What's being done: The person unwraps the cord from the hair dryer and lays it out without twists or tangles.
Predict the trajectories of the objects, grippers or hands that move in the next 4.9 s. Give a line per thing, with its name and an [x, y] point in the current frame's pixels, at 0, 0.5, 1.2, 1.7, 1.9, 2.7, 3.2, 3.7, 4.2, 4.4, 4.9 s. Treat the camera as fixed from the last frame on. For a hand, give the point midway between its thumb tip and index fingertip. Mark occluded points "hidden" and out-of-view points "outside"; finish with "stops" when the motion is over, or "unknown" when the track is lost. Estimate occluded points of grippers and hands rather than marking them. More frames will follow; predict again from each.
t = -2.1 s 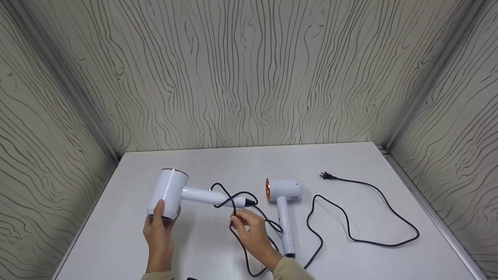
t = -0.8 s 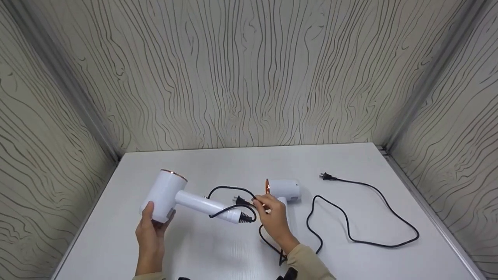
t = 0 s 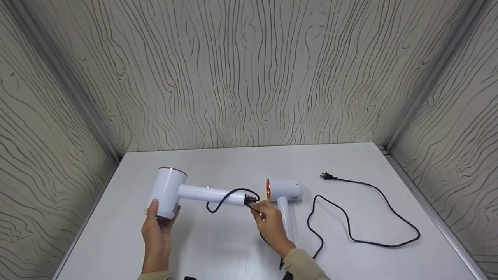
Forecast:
white hair dryer: [167, 191] [163, 188] [164, 185] [169, 187] [171, 187] [175, 190] [178, 191] [181, 192] [180, 192] [178, 191] [167, 185]
black hair dryer power cord: [251, 207] [243, 222] [235, 245] [237, 242] [237, 246] [230, 246] [230, 246] [222, 204] [221, 206] [224, 208] [235, 211]
left hand: [163, 201] [162, 200] [163, 198] [167, 200] [168, 201] [173, 202] [176, 203] [178, 205] [178, 204] [176, 203] [164, 198]
right hand: [256, 216] [248, 228] [242, 252] [244, 249] [245, 248] [232, 231] [225, 216] [225, 212] [228, 211] [233, 212] [244, 212]

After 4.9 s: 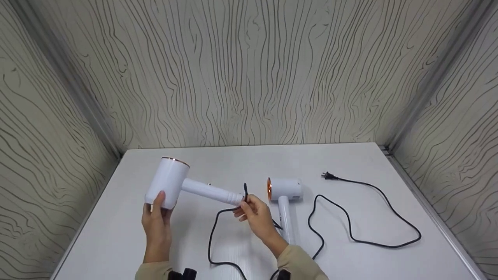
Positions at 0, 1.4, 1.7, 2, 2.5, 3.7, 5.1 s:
white hair dryer: [168, 182] [167, 172] [170, 173] [174, 174] [185, 176] [193, 186] [186, 189]
black hair dryer power cord: [236, 209] [261, 218] [258, 220] [252, 224] [244, 229] [244, 233] [243, 249]
left hand: [165, 195] [154, 184] [157, 183] [162, 181] [173, 179] [183, 187] [174, 193]
right hand: [245, 210] [264, 221] [261, 224] [253, 229] [245, 235] [246, 241] [246, 258]

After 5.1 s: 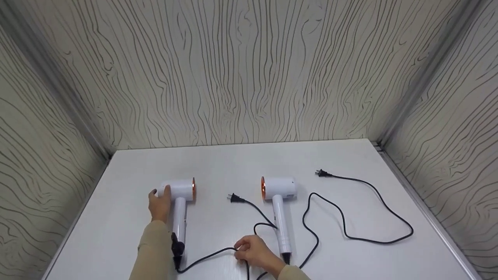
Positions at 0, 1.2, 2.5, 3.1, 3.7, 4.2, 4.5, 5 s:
black hair dryer power cord: [238, 250] [236, 241] [234, 245] [231, 250] [232, 250] [241, 251] [246, 253] [248, 253]
left hand: [165, 195] [186, 218] [237, 266] [233, 260] [234, 265] [242, 269] [252, 265] [256, 264]
right hand: [240, 260] [238, 247] [239, 237] [263, 240] [272, 221] [261, 204] [259, 201] [256, 204]

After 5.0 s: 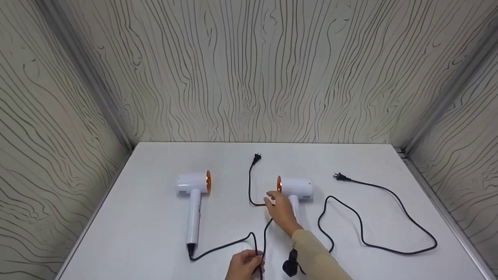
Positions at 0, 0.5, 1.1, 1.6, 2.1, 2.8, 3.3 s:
black hair dryer power cord: [261, 250] [259, 245] [266, 257] [278, 255] [288, 248] stops
left hand: [269, 262] [265, 253] [237, 249] [242, 248] [248, 243] [242, 217] [252, 201]

